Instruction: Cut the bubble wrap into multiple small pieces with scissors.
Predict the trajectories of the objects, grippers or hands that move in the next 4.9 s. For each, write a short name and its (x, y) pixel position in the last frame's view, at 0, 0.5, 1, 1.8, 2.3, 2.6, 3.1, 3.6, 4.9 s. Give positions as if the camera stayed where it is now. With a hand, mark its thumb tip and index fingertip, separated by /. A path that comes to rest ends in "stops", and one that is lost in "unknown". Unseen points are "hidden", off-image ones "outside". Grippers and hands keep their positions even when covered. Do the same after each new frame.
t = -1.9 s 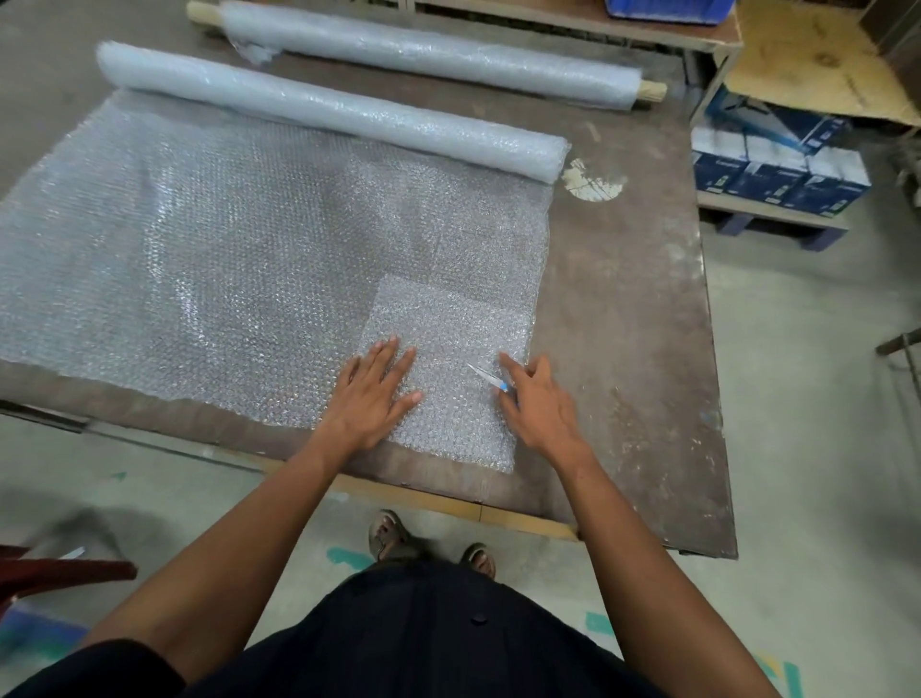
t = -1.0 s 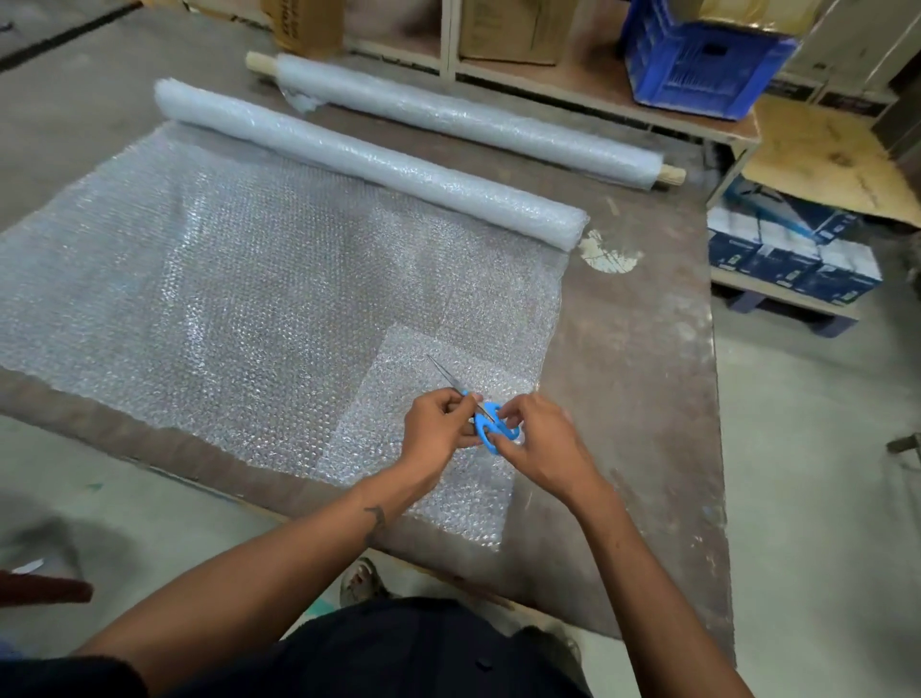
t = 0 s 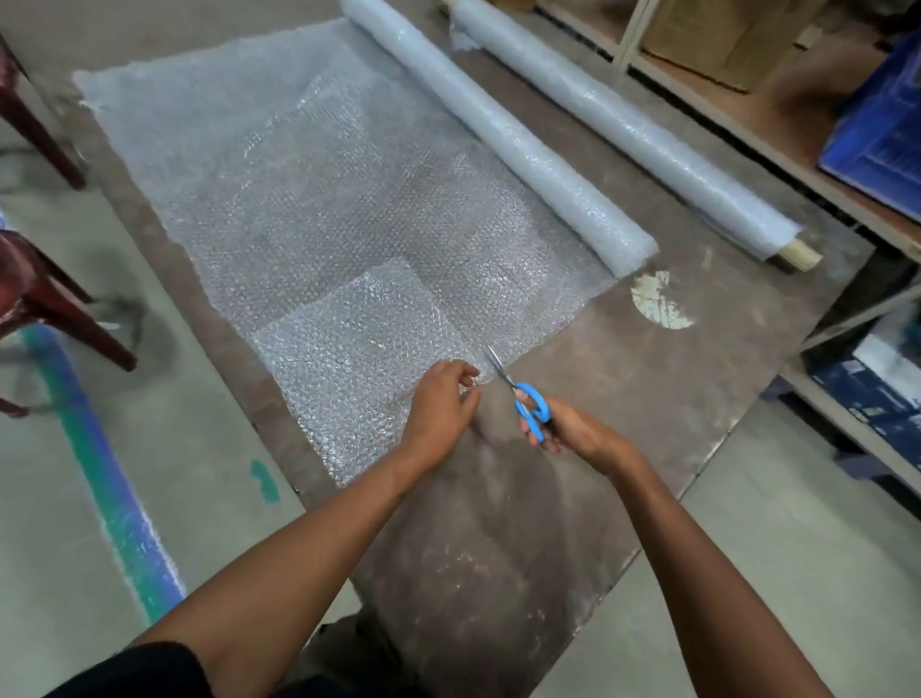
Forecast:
blue-handled scissors: (520, 394) (545, 403) (522, 390) (514, 380) (505, 375) (497, 363) (492, 359) (481, 340) (460, 308)
large bubble wrap sheet: (345, 216) (364, 228) (361, 231) (362, 232) (363, 232) (365, 234) stops
left hand: (480, 388)/(475, 378) (485, 373)/(475, 380) (485, 379)/(476, 380) (480, 370)/(472, 372) (482, 370)/(472, 371) (480, 369)/(470, 371) (480, 368)/(472, 371) (479, 370)/(472, 373) (475, 375)/(468, 375)
right hand: (515, 392)/(524, 429) (546, 406)/(552, 445) (524, 388)/(527, 427) (513, 378)/(519, 414) (500, 377)/(511, 407) (494, 362)/(501, 397) (490, 358)/(498, 388) (481, 341)/(491, 374) (462, 309)/(473, 343)

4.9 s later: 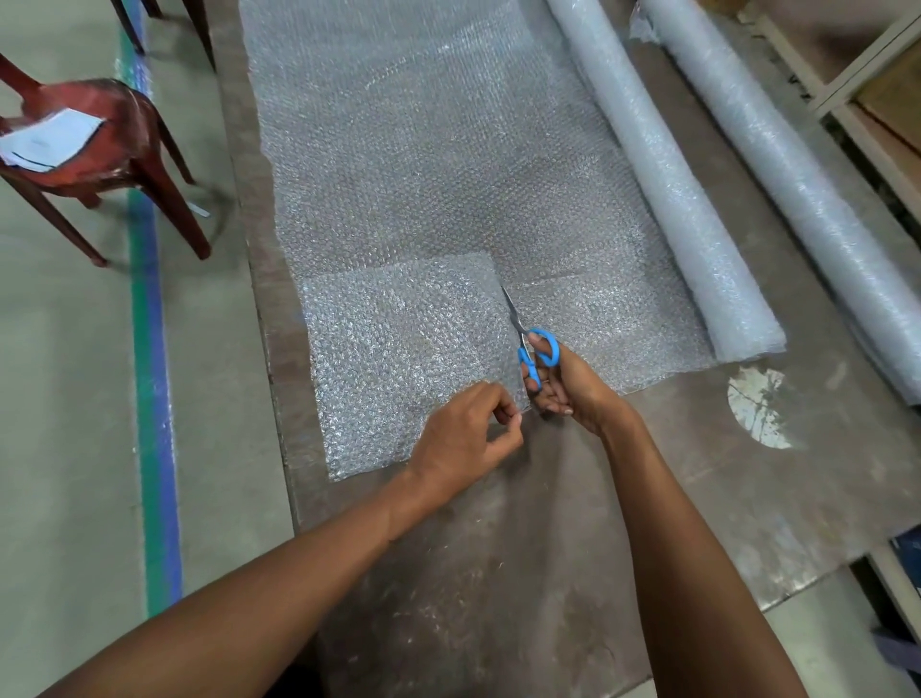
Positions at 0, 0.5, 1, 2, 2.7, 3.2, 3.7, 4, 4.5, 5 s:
blue-handled scissors: (527, 335) (522, 329) (515, 318) (501, 280) (496, 265) (499, 273) (493, 256) (488, 248) (499, 269) (491, 246)
large bubble wrap sheet: (460, 213) (458, 214) (457, 214) (452, 212) (451, 219) (447, 208) (426, 183) (424, 183) (434, 188) (439, 184)
left hand: (514, 419)/(507, 416) (511, 419)/(504, 415) (511, 417)/(502, 415) (515, 420)/(506, 418) (506, 387)/(493, 375) (446, 270)/(450, 230) (439, 266)/(447, 236) (436, 246)/(446, 235) (451, 234)/(448, 231) (451, 228)/(447, 227)
right hand: (528, 337)/(526, 379) (522, 325)/(519, 365) (515, 313)/(518, 355) (501, 279)/(504, 314) (496, 260)/(498, 296) (504, 271)/(499, 307) (497, 254)/(488, 292) (492, 247)/(484, 285) (506, 271)/(498, 304) (495, 243)/(487, 283)

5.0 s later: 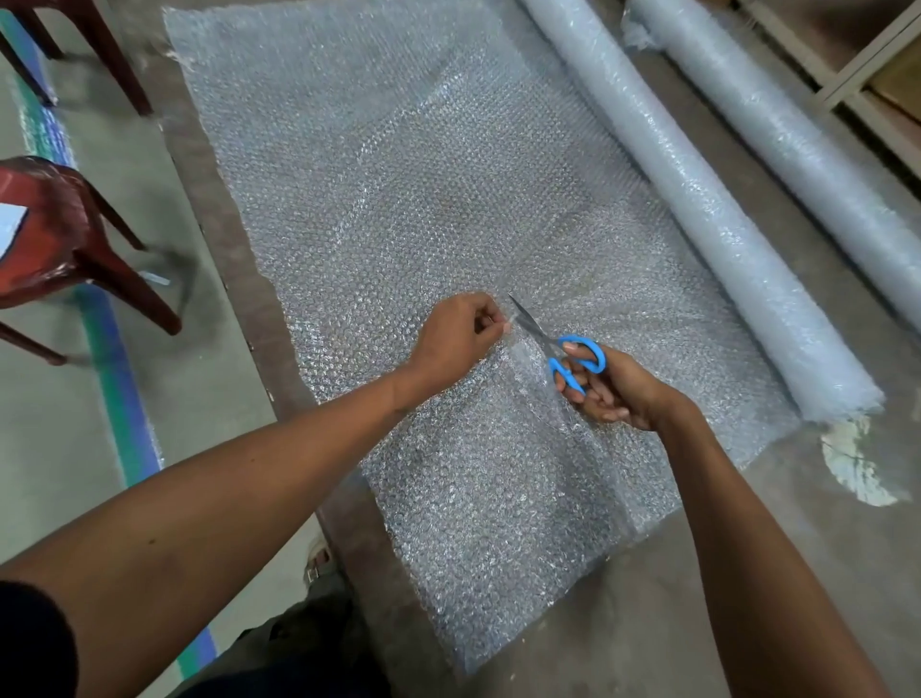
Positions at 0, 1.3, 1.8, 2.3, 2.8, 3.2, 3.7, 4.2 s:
blue-handled scissors: (558, 348) (554, 346) (527, 304) (519, 312) (522, 300) (509, 297) (499, 280) (491, 265)
large bubble wrap sheet: (482, 281) (476, 281) (472, 281) (468, 274) (462, 270) stops
left hand: (504, 328)/(500, 328) (491, 319)/(486, 320) (494, 319)/(491, 320) (488, 318)/(488, 319) stops
right hand: (565, 348)/(559, 390) (560, 345)/(555, 387) (531, 300)/(528, 344) (521, 315)/(523, 348) (526, 299)/(524, 341) (511, 296)/(514, 335) (503, 281)/(504, 311) (492, 261)/(494, 302)

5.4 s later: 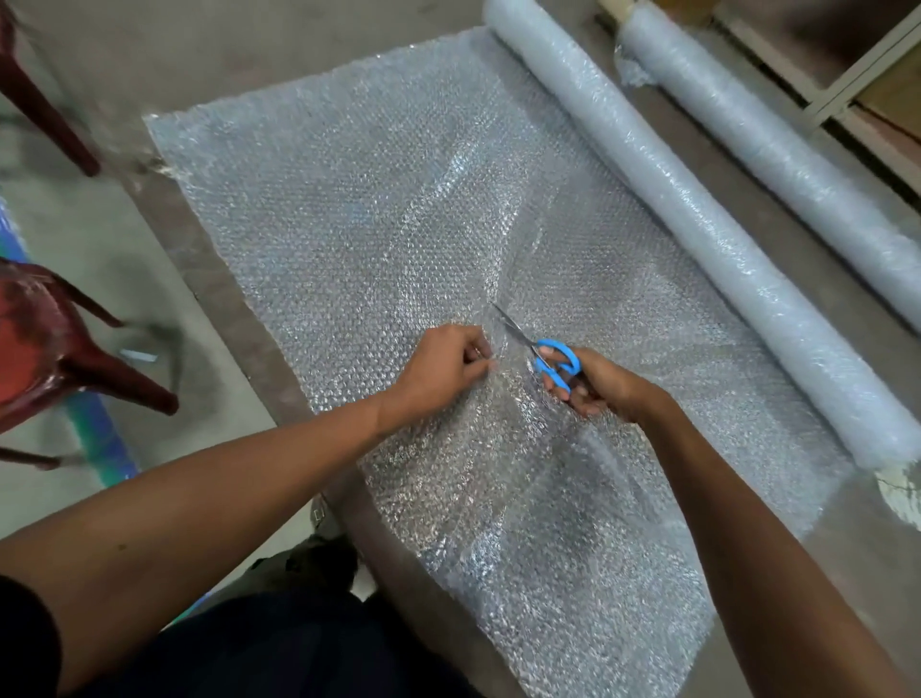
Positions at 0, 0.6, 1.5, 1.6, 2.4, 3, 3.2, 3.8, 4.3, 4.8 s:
blue-handled scissors: (538, 350) (524, 339) (499, 314) (496, 307) (467, 277) (447, 257) (439, 247) (421, 230) (415, 227) (398, 209)
large bubble wrap sheet: (504, 353) (510, 352) (503, 348) (500, 345) (494, 339) (497, 337) (496, 332) (485, 314) (479, 308) (473, 307)
left hand: (485, 363)/(486, 359) (489, 355)/(483, 357) (484, 357)/(480, 356) (484, 357)/(480, 357) (483, 359)/(479, 359) (480, 359)/(475, 358) (479, 358)/(474, 357) (437, 293)/(428, 291) (376, 229)/(372, 227) (377, 235)/(373, 234)
right hand: (542, 350)/(551, 387) (525, 337)/(531, 376) (500, 316)/(507, 348) (495, 308)/(505, 345) (472, 276)/(475, 314) (443, 257)/(454, 292) (440, 246)/(447, 283) (423, 226)/(430, 262) (418, 225)/(422, 260) (399, 208)/(406, 244)

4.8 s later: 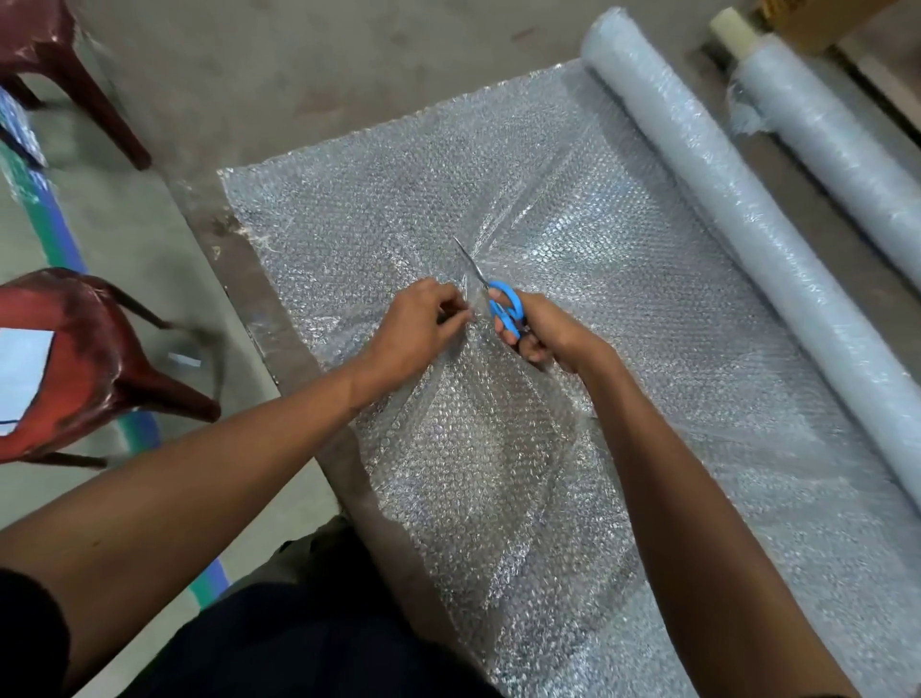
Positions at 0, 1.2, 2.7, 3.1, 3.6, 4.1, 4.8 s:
blue-handled scissors: (492, 292) (444, 226) (408, 184) (407, 175) (413, 183) (415, 184) (409, 179)
large bubble wrap sheet: (568, 410) (545, 372) (505, 332) (504, 329) (509, 325) (500, 316) (505, 317)
left hand: (466, 318)/(461, 315) (455, 317)/(451, 315) (378, 224)/(379, 188) (377, 223)/(376, 185) (377, 226)/(371, 184) (364, 134)/(344, 108) (360, 131)/(346, 134)
right hand: (494, 291)/(497, 330) (443, 225)/(450, 262) (406, 185)/(413, 222) (405, 174)/(410, 214) (418, 181)/(418, 219) (416, 178)/(417, 220) (412, 176)/(414, 215)

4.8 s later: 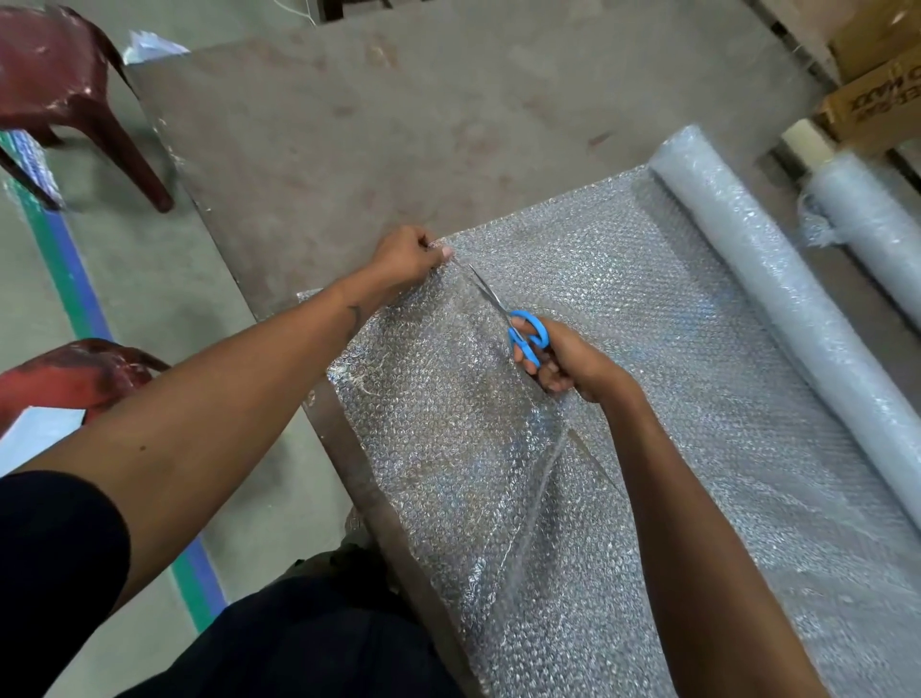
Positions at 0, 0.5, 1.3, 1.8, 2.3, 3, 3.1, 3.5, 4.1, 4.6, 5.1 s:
blue-handled scissors: (512, 319) (501, 308) (502, 295) (494, 284) (491, 286) (504, 294) (507, 309) (559, 441) (596, 553) outside outside
large bubble wrap sheet: (612, 468) (609, 463) (606, 460) (605, 457) (605, 458) (599, 462) (596, 468) (627, 502) stops
left hand: (450, 254)/(436, 258) (448, 255)/(433, 262) (445, 246)/(434, 255) (451, 256)/(434, 260) (451, 258)/(429, 262) (439, 235)/(420, 240) (436, 231)/(412, 223) (478, 340)/(467, 282) (518, 444)/(504, 369) (558, 603)/(566, 514) outside
right hand: (516, 318)/(516, 355) (503, 312)/(505, 344) (507, 294)/(506, 332) (499, 285)/(495, 325) (496, 285)/(494, 324) (508, 308)/(506, 330) (510, 325)/(513, 349) (546, 466)/(554, 473) (590, 585)/(605, 556) outside outside

